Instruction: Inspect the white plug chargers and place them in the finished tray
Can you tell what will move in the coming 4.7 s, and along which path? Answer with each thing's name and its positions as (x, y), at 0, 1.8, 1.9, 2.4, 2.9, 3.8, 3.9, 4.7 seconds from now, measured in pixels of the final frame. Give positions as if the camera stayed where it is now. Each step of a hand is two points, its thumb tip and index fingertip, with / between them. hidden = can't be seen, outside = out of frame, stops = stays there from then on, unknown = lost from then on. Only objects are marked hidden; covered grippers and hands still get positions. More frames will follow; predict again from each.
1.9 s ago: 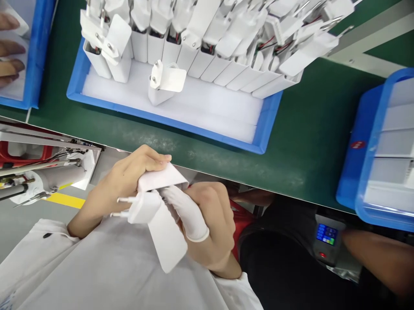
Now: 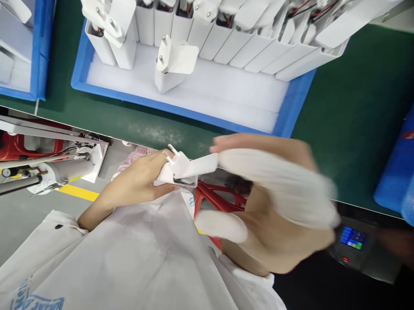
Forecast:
white plug charger: (179, 172) (172, 179) (168, 175) (161, 144) (169, 147) (165, 145) (166, 146) (203, 146)
left hand: (180, 187)/(179, 174) (169, 191)/(171, 160) (169, 184)/(174, 156) (158, 145)/(167, 131) (158, 136)/(169, 137) (158, 134)/(171, 135) (159, 135)/(169, 137) (137, 127)/(142, 121)

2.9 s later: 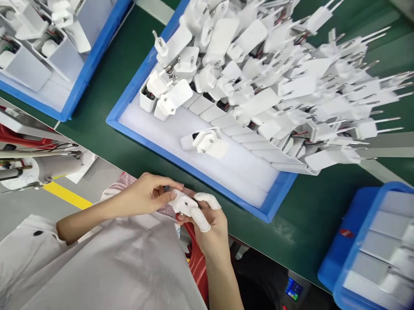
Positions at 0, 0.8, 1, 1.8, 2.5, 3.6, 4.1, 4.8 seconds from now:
white plug charger: (182, 203) (180, 202) (180, 202) (213, 214) outside (388, 287) hidden hidden
white plug charger: (204, 142) (204, 142) (204, 142) (204, 142) (204, 142) (204, 142) (204, 142) (157, 244)
left hand: (177, 193)/(184, 190) (179, 193)/(187, 193) (180, 196)/(184, 192) (164, 188)/(167, 176) (200, 210)/(199, 201) (183, 189)/(180, 181) (185, 194)/(188, 192) (174, 225)/(192, 203)
right hand: (191, 205)/(193, 198) (190, 203)/(195, 196) (190, 203)/(196, 192) (216, 222)/(221, 217) outside (375, 272)/(373, 277) (224, 182)/(239, 161) (177, 226)/(184, 214)

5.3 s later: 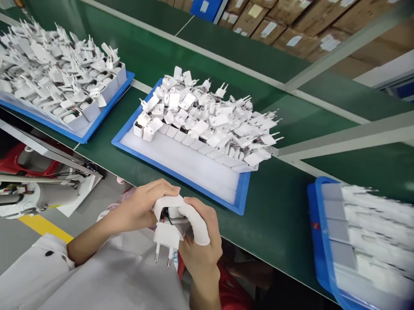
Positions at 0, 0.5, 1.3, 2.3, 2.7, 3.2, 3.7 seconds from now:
white plug charger: (169, 223) (173, 233) (164, 234) (170, 211) (175, 201) (164, 193) (160, 191)
left hand: (167, 212)/(181, 197) (170, 222)/(181, 210) (165, 219)/(176, 211) (163, 211)/(172, 200) (173, 211)/(171, 204) (165, 197)/(164, 192) (163, 199)/(164, 189)
right hand: (181, 216)/(183, 202) (177, 226)/(182, 212) (178, 228)/(182, 215) (171, 223)/(187, 203) (180, 208)/(181, 203) (174, 203)/(166, 188) (164, 203)/(160, 190)

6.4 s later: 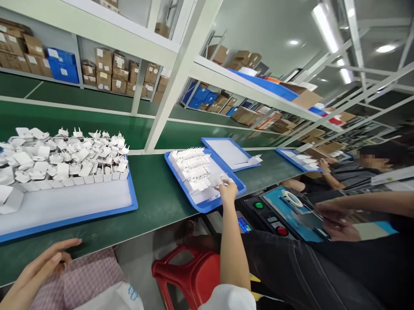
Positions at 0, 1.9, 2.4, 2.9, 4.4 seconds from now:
white plug charger: (11, 199) outside outside outside outside
left hand: (63, 245)/(76, 240) (21, 275)/outside outside/(19, 283) (34, 307)/(43, 284) (28, 308)/(30, 293)

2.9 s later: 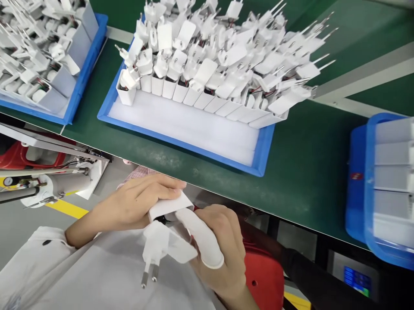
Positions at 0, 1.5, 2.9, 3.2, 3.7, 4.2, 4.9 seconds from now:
white plug charger: (168, 221) (153, 210) (152, 193) (159, 177) (154, 162) (159, 161) (163, 162)
left hand: (166, 205)/(179, 196) (157, 198)/(164, 192) (159, 205)/(162, 192) (163, 186)/(162, 178) (153, 162)/(162, 160) (159, 160)/(168, 159) (161, 158)/(169, 158)
right hand: (191, 220)/(180, 226) (176, 205)/(167, 212) (169, 205)/(158, 201) (165, 189)/(162, 171) (164, 174)/(158, 164) (171, 167)/(171, 164) (170, 165)/(170, 161)

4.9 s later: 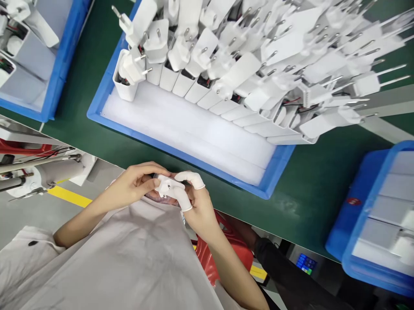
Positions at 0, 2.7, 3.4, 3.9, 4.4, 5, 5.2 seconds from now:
white plug charger: (128, 76) (128, 76) (121, 91) (135, 146) (165, 263) (192, 250) (185, 248)
left hand: (165, 179)/(174, 177) (187, 187)/(181, 175) (124, 172)/(135, 166) unknown
right hand: (175, 185)/(174, 179) (366, 234)/(344, 216) (114, 98)/(133, 105) unknown

